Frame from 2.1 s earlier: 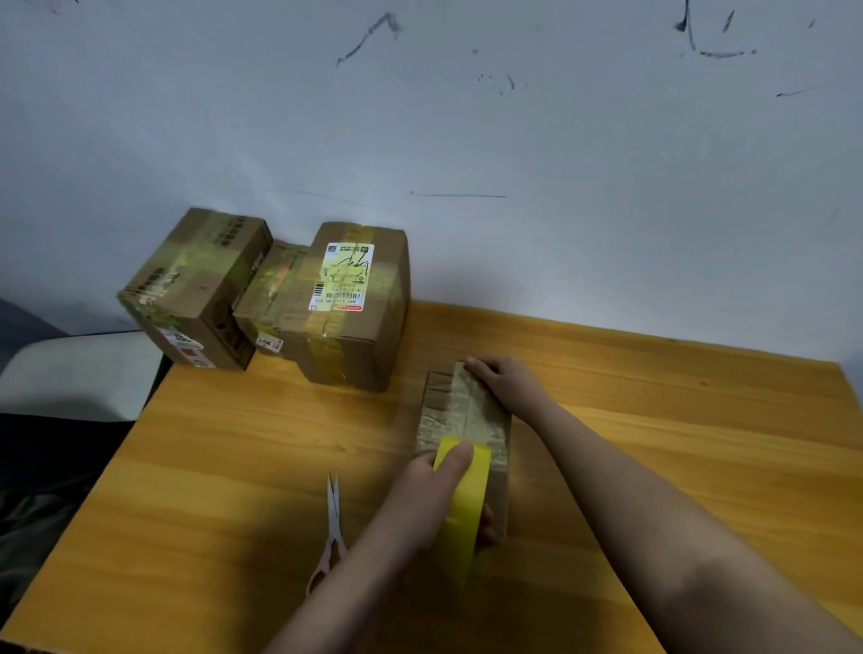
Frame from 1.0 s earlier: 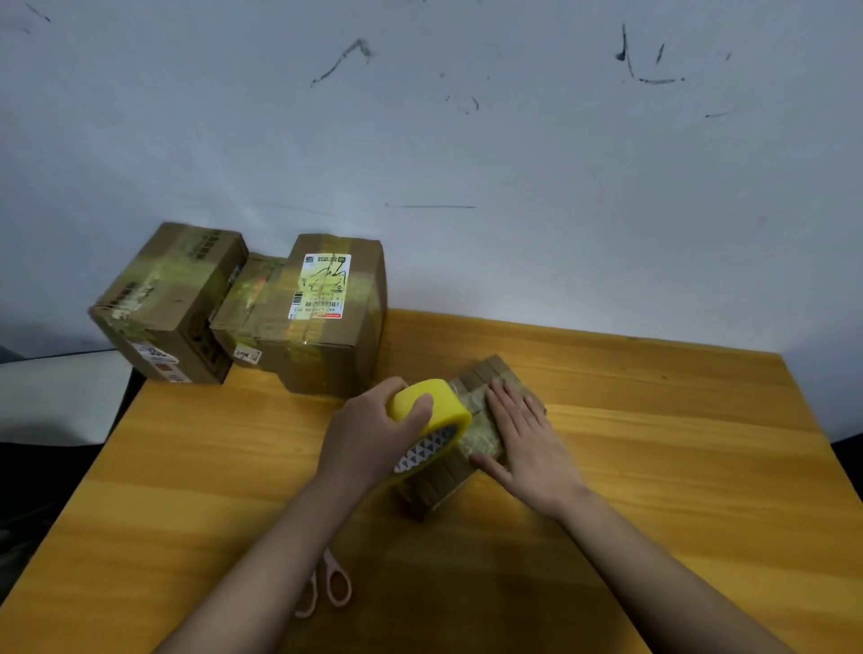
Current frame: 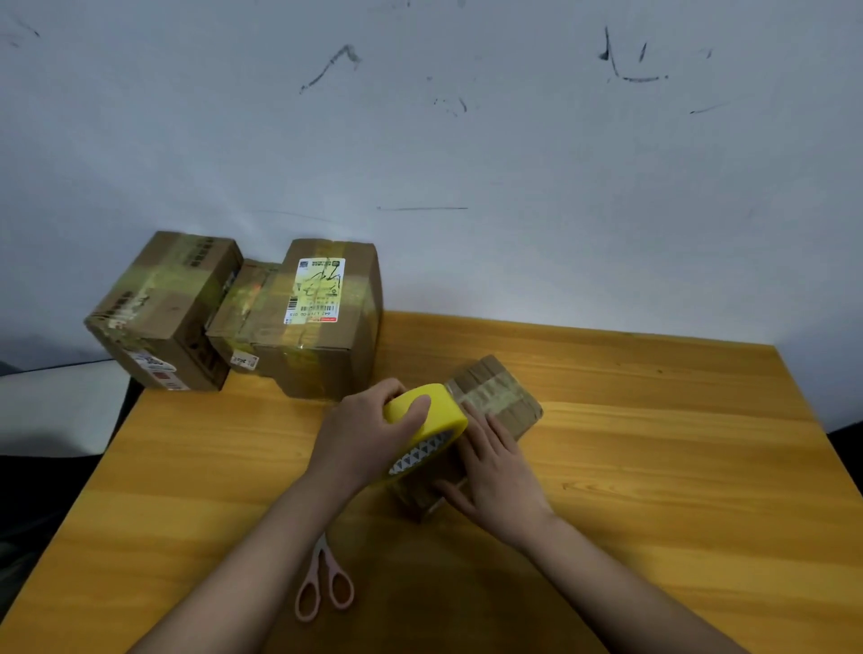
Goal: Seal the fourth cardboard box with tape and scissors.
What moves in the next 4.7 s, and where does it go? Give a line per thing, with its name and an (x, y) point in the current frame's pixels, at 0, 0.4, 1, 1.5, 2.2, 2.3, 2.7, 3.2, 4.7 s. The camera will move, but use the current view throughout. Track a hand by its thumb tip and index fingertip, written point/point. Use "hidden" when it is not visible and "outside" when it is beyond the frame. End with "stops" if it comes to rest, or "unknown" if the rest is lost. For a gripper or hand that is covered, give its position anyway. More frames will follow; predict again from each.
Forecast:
small brown cardboard box: (472, 429) (474, 432) (457, 431) (459, 428) (466, 393) (466, 393) (466, 390) (460, 387) (459, 396)
yellow tape roll: (422, 429) (424, 430) (355, 489) (352, 491) (417, 490) (413, 497) (415, 518) (438, 512) (423, 516)
pink-handled scissors: (324, 556) (324, 556) (324, 556) (324, 556) (324, 556) (324, 556) (324, 556) (324, 556) (305, 526)
left hand: (434, 392)/(413, 399) (440, 387)/(419, 395) (387, 433)/(354, 437) (373, 445)/(348, 440) (428, 477)/(427, 478) (426, 475)/(424, 488) (427, 485)/(430, 499) (447, 505)/(437, 485) (329, 508)/(335, 524)
right hand: (433, 476)/(449, 416) (433, 467)/(453, 424) (428, 476)/(437, 413) (395, 519)/(417, 447) (435, 435)/(438, 401) (437, 435)/(439, 402) (431, 439)/(438, 400) (445, 440)/(440, 401) (324, 524)/(342, 506)

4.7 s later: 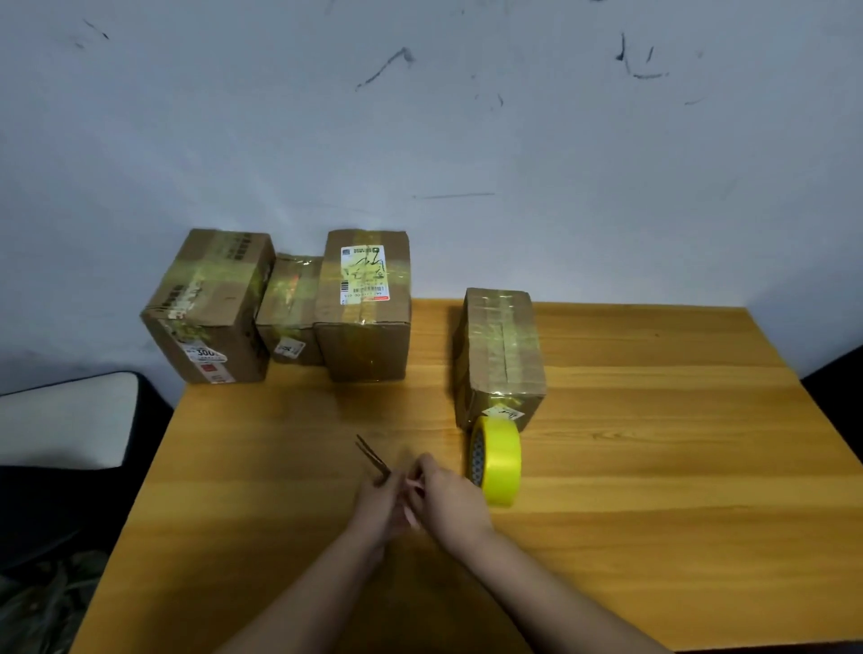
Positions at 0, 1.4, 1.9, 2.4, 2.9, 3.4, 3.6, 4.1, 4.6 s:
small brown cardboard box: (500, 359) (500, 359) (500, 359) (500, 359) (500, 359) (500, 359) (500, 359) (496, 361) (484, 372)
yellow tape roll: (495, 460) (495, 459) (492, 460) (478, 493) (361, 494) (338, 518) (338, 519) (333, 510) (333, 510)
pink-handled scissors: (394, 479) (555, 432) (546, 421) (557, 440) (452, 497) (408, 530) (422, 536) stops
left hand: (407, 464)/(412, 479) (501, 437)/(473, 444) (500, 439)/(475, 445) (497, 472)/(473, 472) (391, 515)/(377, 490) (364, 555)/(355, 528) (384, 535)/(361, 525) (506, 405)/(494, 364) (519, 425)/(501, 359)
right hand: (408, 476)/(418, 462) (564, 446)/(572, 445) (561, 436)/(574, 435) (565, 453)/(590, 452) (468, 507)/(477, 478) (421, 561)/(416, 520) (477, 463)/(479, 448) (508, 416)/(499, 376) (516, 429)/(501, 385)

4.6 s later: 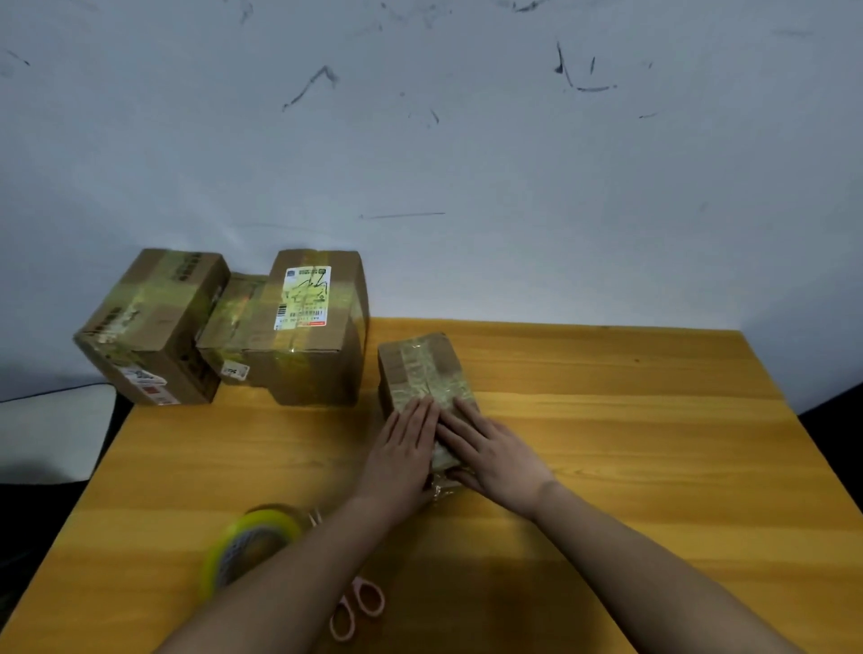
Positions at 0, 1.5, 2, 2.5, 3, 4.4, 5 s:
small brown cardboard box: (429, 402) (443, 471) (442, 465) (442, 470) (446, 471) (432, 476) (436, 486)
left hand: (451, 465)/(433, 393) (438, 388)/(426, 408) (425, 384)/(399, 381) (400, 402)/(386, 410) (448, 455)/(442, 433) (322, 442)/(323, 446) (264, 603)/(277, 551)
right hand: (446, 469)/(438, 419) (451, 387)/(455, 396) (480, 403)/(501, 397) (496, 427)/(494, 436) (448, 446)/(455, 415) (473, 430)/(502, 397) (279, 523)/(281, 510)

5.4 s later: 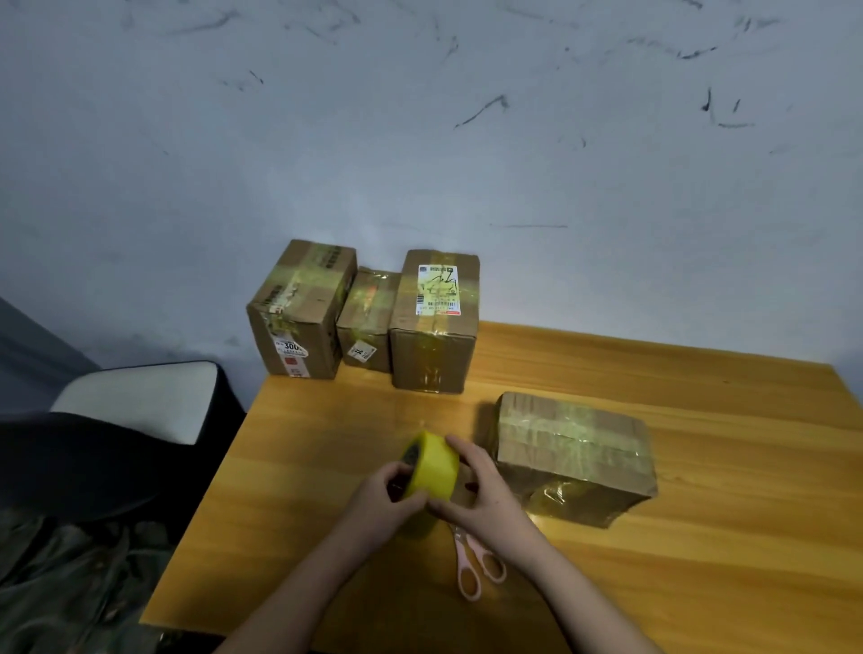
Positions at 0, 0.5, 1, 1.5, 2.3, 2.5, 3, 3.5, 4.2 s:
yellow tape roll: (429, 475) (468, 453) (484, 462) (495, 421) (487, 400) (509, 411) (556, 427) (570, 472) (569, 531)
left hand: (436, 495)/(421, 474) (481, 446)/(469, 438) (510, 414)/(483, 443) (499, 403)/(492, 402) (501, 386)/(509, 392) (517, 395)/(510, 384) (610, 437)/(564, 425) (621, 447)/(608, 455) (604, 466)/(596, 501)
right hand: (425, 499)/(444, 430) (493, 432)/(488, 410) (511, 418)/(515, 423) (537, 413)/(530, 394) (545, 394)/(545, 389) (542, 383)/(557, 385) (595, 373)/(621, 384) (631, 364)/(667, 354) (651, 353)/(702, 348)

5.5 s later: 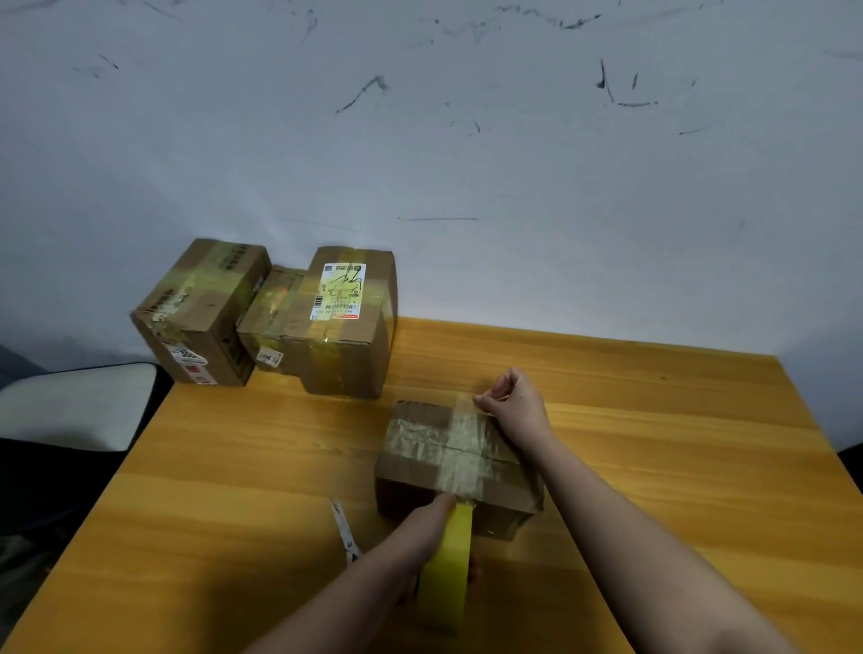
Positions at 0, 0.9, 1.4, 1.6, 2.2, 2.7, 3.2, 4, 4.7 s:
small brown cardboard box: (458, 467) (460, 463) (458, 456) (460, 452) (465, 450) (465, 453) (464, 456) (485, 490) (478, 483)
yellow tape roll: (445, 564) (448, 557) (452, 555) (449, 551) (447, 536) (446, 539) (437, 556) (468, 450) (423, 493)
left hand: (455, 497)/(468, 535) (448, 494)/(469, 532) (453, 488)/(467, 521) (452, 490)/(470, 517) (457, 506)/(462, 515) (463, 510)/(446, 514) (457, 507)/(448, 536) (488, 422)/(468, 411) (462, 436)/(418, 450)
right hand: (476, 398)/(499, 393) (421, 402)/(450, 406) (406, 399)/(426, 380) (406, 431)/(425, 394) (441, 458)/(445, 417) (450, 478)/(448, 412) (450, 473)/(448, 400) (496, 476)/(500, 420) (486, 487)/(508, 421)

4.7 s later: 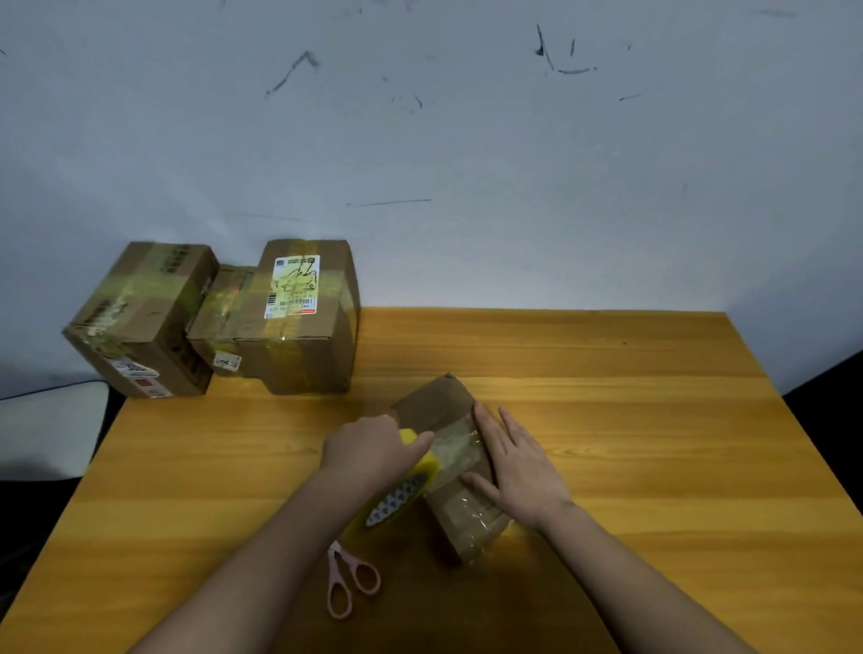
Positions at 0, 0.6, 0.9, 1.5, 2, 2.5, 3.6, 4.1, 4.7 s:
yellow tape roll: (396, 483) (400, 478) (404, 465) (402, 467) (380, 484) (371, 491) (359, 517) (361, 506) (329, 542)
left hand: (431, 422)/(389, 440) (425, 418)/(399, 438) (415, 418)/(406, 422) (408, 442)/(402, 441) (395, 442)/(379, 452) (386, 450)/(368, 467) (372, 487)/(357, 505) (387, 487)/(360, 497) (352, 514)/(326, 510)
right hand: (461, 468)/(477, 401) (433, 494)/(453, 428) (427, 493)/(444, 443) (402, 515)/(426, 458) (413, 511)/(418, 436) (402, 510)/(422, 467) (393, 483)/(417, 457) (398, 482)/(421, 468) (393, 469)/(418, 424)

